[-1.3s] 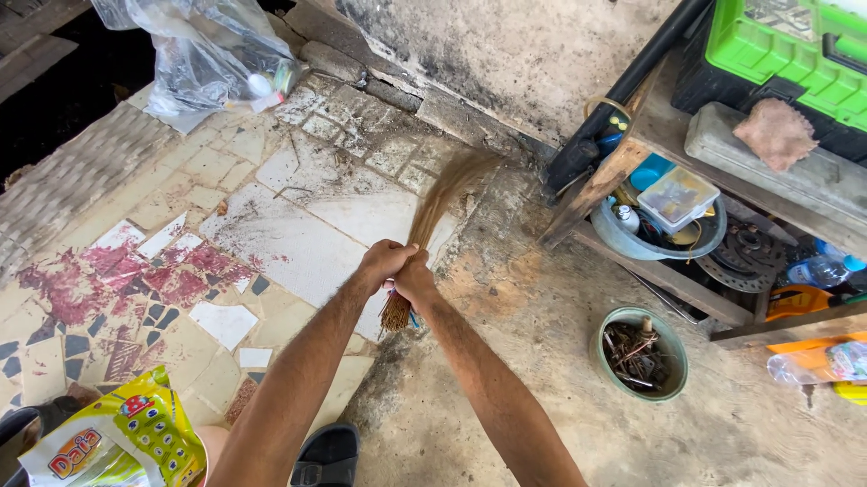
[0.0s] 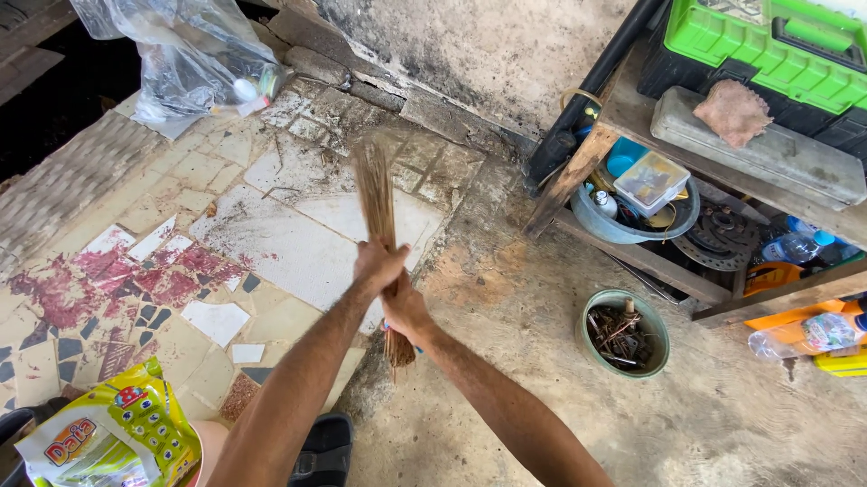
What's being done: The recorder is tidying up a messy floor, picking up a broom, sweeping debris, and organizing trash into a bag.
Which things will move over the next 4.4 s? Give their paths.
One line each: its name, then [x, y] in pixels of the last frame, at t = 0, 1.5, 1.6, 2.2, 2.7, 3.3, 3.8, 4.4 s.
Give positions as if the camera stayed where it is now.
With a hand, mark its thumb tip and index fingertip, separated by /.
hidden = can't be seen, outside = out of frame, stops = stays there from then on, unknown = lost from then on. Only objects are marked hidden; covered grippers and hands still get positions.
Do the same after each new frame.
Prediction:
brown stick broom: [383, 243] [363, 235] [383, 229] [410, 243] [363, 227] [405, 236] [381, 231] [362, 225]
left hand: [411, 251]/[397, 249] [355, 247]/[336, 247] [364, 243]/[345, 242] [376, 257]/[360, 258] [352, 262]/[340, 269] [366, 244]/[360, 252] [362, 253]/[352, 259] [354, 242]/[345, 245]
right hand: [392, 284]/[405, 270] [347, 292]/[370, 267] [354, 286]/[380, 264] [368, 281]/[407, 265] [337, 284]/[367, 262] [360, 271]/[393, 257] [351, 258]/[363, 264] [348, 255]/[349, 247]

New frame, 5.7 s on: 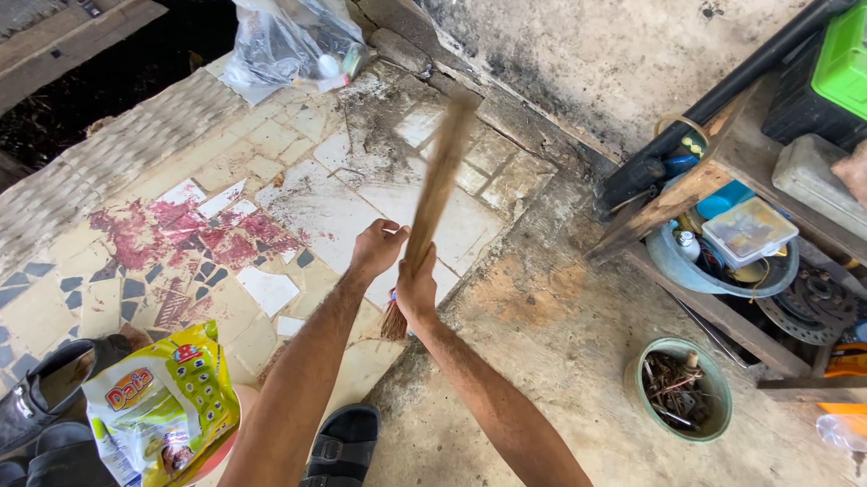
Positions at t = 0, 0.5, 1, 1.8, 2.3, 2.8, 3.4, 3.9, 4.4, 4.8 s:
brown stick broom: [427, 214] [460, 241] [440, 233] [415, 193] [470, 219] [407, 207] [472, 216] [410, 201] [470, 204] [454, 214]
left hand: [405, 229]/[392, 228] [425, 257]/[410, 256] [400, 249]/[393, 266] [399, 229]/[402, 246] [445, 244]/[433, 256] [408, 235]/[403, 250] [448, 235]/[434, 248] [410, 227]/[411, 247] [443, 222]/[426, 231] [421, 236]/[407, 250]
right hand: [397, 264]/[419, 243] [425, 272]/[453, 272] [408, 251]/[435, 259] [400, 232]/[403, 221] [468, 244]/[449, 254] [416, 239]/[425, 224] [457, 231]/[479, 235] [421, 221]/[421, 218] [444, 222]/[452, 214] [440, 238]/[417, 248]

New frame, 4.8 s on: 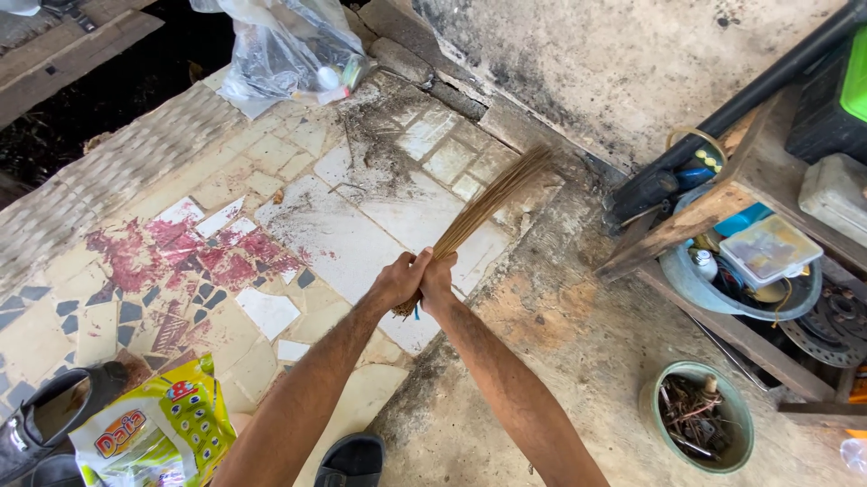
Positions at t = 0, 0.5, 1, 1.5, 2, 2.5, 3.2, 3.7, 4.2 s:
brown stick broom: [462, 227] [424, 213] [448, 191] [504, 213] [537, 242] [469, 277] [364, 203] [538, 252] [377, 255]
left hand: [427, 251]/[413, 263] [399, 240]/[391, 256] [434, 218]/[421, 237] [500, 239]/[478, 255] [508, 273]/[487, 277] [445, 317]/[430, 338] [353, 249]/[341, 258] [431, 297]/[417, 290] [387, 299]/[381, 295]
right hand: [448, 252]/[424, 261] [407, 234]/[392, 249] [440, 220]/[441, 214] [492, 236]/[486, 249] [518, 268]/[518, 269] [431, 326]/[457, 309] [374, 260]/[381, 244] [504, 302]/[524, 288] [395, 304]/[409, 279]

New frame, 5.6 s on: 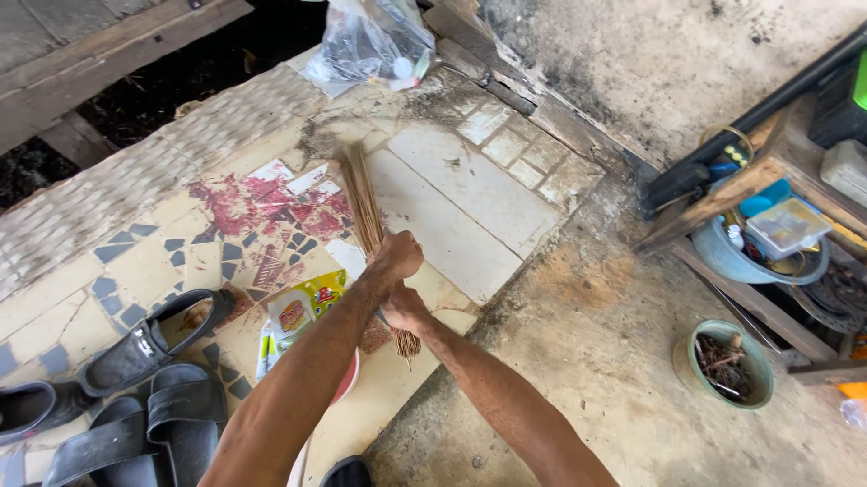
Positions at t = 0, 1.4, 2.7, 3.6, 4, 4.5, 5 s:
brown stick broom: [374, 243] [543, 249] [390, 211] [493, 226] [382, 233] [485, 225] [512, 248]
left hand: [416, 251]/[411, 254] [504, 267]/[495, 261] [399, 244]/[394, 244] [451, 247]/[448, 249] [414, 262]/[404, 259] [441, 254]/[436, 253] [476, 286]/[465, 280]
right hand: [387, 296]/[400, 276] [519, 283]/[527, 280] [398, 249]/[406, 243] [488, 271]/[502, 255] [407, 278]/[411, 254] [477, 271]/[487, 265] [505, 300]/[522, 288]

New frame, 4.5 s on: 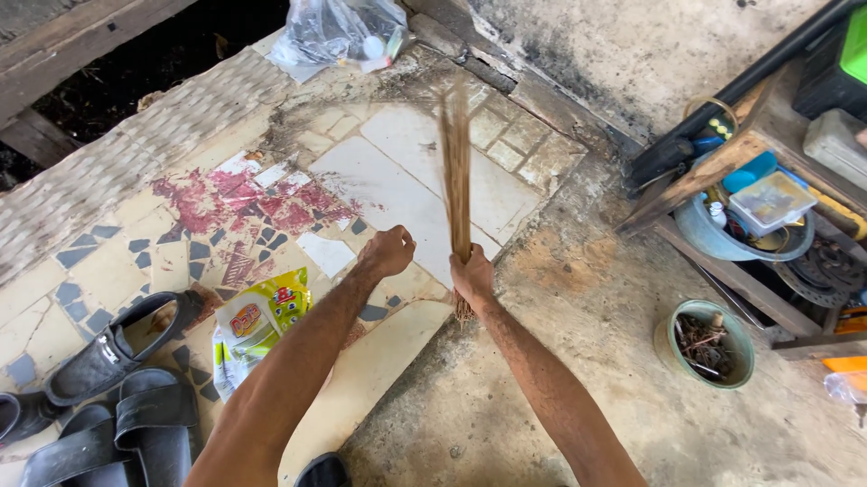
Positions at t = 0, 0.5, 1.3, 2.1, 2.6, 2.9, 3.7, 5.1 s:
brown stick broom: [459, 210] [489, 232] [482, 230] stops
left hand: [412, 242]/[408, 241] [450, 272]/[440, 266] [465, 247]/[455, 234] [561, 69]/[539, 43] outside unknown
right hand: [451, 257]/[461, 250] [483, 284]/[500, 271] [481, 252]/[496, 214] [658, 87]/outside outside outside unknown

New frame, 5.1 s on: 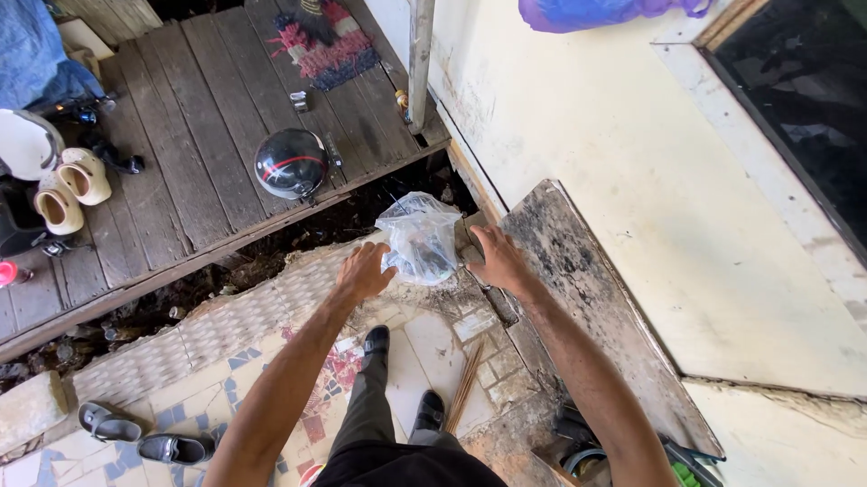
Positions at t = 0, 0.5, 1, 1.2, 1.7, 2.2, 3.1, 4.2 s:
small drink bottle with yellow cap: [404, 104] [404, 104] [404, 104] [404, 104] [404, 104] [404, 104] [377, 57] [380, 68]
left hand: [396, 271]/[388, 252] [388, 233]/[383, 217] [391, 209]/[385, 196] [389, 198]/[383, 186] [356, 157]/[352, 149] [347, 93]/[344, 83] [350, 87]/[346, 77] [362, 94]/[362, 84]
right hand: [470, 269]/[475, 226] [456, 231]/[460, 196] [439, 210]/[441, 178] [430, 202]/[430, 172] [392, 165]/[390, 139] [361, 93]/[361, 69] [376, 83]/[383, 55] [383, 77]/[392, 63]

